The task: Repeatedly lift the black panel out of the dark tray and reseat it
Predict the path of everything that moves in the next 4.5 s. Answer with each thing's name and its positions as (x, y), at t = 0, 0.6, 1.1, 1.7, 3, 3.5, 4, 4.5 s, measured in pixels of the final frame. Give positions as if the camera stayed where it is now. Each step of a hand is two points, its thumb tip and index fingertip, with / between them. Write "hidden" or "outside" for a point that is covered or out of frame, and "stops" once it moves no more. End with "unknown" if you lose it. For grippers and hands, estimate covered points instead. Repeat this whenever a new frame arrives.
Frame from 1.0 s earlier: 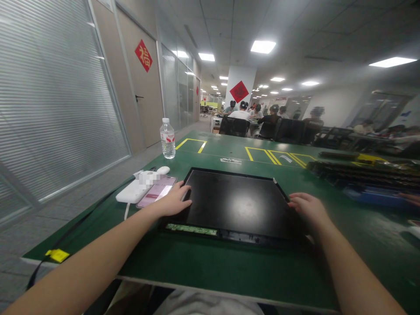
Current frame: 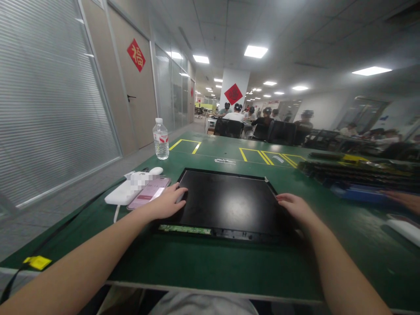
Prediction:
left hand: (185, 201)/(188, 192) (187, 201)/(190, 192) (191, 206)/(194, 198) (191, 207)/(193, 195) (190, 207)/(192, 197) (190, 207)/(192, 197) (189, 206)/(194, 198) (194, 222)/(202, 209)
right hand: (280, 203)/(275, 200) (277, 204)/(273, 199) (282, 238)/(269, 200) (282, 236)/(269, 200) (284, 241)/(267, 206) (284, 240)/(267, 205) (284, 240)/(268, 205) (275, 219)/(269, 195)

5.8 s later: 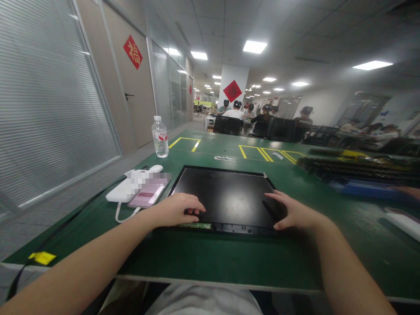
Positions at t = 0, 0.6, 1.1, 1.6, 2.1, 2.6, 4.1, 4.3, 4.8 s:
left hand: (198, 220)/(205, 215) (198, 219)/(204, 215) (190, 195)/(193, 191) (177, 193)/(182, 186) (171, 193)/(182, 183) (181, 186)/(181, 171) (181, 184)/(179, 177) (181, 187)/(179, 177) (187, 183)/(180, 173)
right hand: (277, 229)/(266, 195) (276, 228)/(267, 194) (274, 202)/(273, 192) (284, 207)/(276, 197) (281, 207)/(276, 198) (283, 206)/(276, 198) stops

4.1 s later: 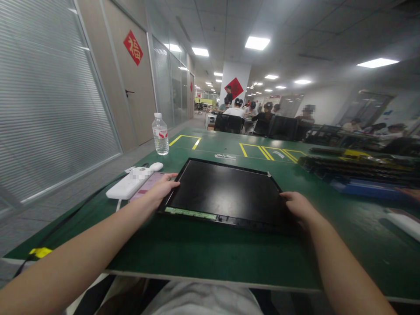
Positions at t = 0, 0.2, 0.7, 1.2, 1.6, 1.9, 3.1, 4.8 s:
flat black panel: (230, 190) (230, 190) (231, 189) (230, 190) (230, 190) (230, 190) (228, 186) (309, 190)
left hand: (181, 182)/(179, 175) (181, 184)/(179, 175) (187, 181)/(180, 171) (188, 188)/(187, 176) (186, 189)/(187, 177) (186, 188)/(187, 176) (187, 179)/(188, 166) (193, 201)/(197, 189)
right hand: (288, 206)/(277, 197) (288, 206)/(277, 196) (285, 205)/(276, 197) (282, 204)/(276, 196) (283, 204)/(276, 195) (284, 204)/(276, 196) (280, 196)/(280, 190) (334, 190)/(347, 193)

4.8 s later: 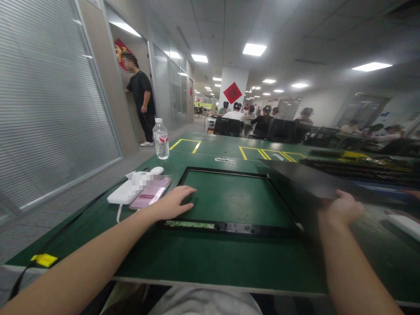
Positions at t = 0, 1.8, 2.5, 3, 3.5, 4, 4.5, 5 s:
flat black panel: (308, 192) hidden hidden (240, 179) (228, 183) (221, 184) (221, 185) (225, 187)
left hand: (194, 205)/(198, 192) (194, 206)/(198, 198) (187, 179)/(186, 171) (181, 175)/(187, 173) (175, 173)/(177, 171) (174, 174)/(175, 168) (174, 174)/(174, 168) (180, 180)/(182, 170)

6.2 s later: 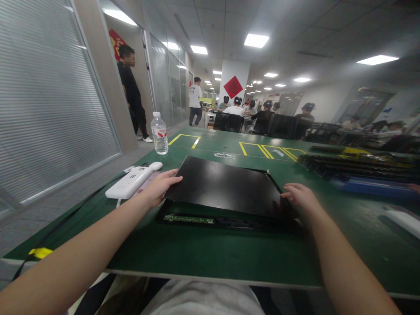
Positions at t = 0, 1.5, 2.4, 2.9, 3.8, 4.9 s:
right hand: (285, 188)/(284, 187) (283, 194)/(280, 192) (284, 194)/(280, 191) (284, 194)/(280, 192) (281, 198)/(278, 198) (284, 202)/(279, 197)

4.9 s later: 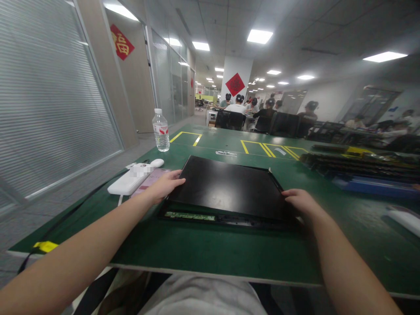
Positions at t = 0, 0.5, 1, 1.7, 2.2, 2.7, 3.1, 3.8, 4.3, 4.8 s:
left hand: (190, 181)/(191, 173) (188, 182)/(188, 180) (186, 185)/(185, 182) (185, 186)/(184, 181) (187, 188)/(185, 181) (185, 204)/(193, 188) (182, 210)/(196, 188) (182, 210)/(199, 191) (184, 209)/(195, 188) (187, 191)/(191, 184)
right hand: (285, 201)/(280, 195) (285, 198)/(280, 194) (285, 197)/(280, 194) (285, 197)/(280, 194) (286, 198)/(280, 194) (279, 193)/(273, 188) (275, 196)/(269, 193) (274, 196)/(269, 195) (276, 194)/(270, 193) (283, 194)/(278, 191)

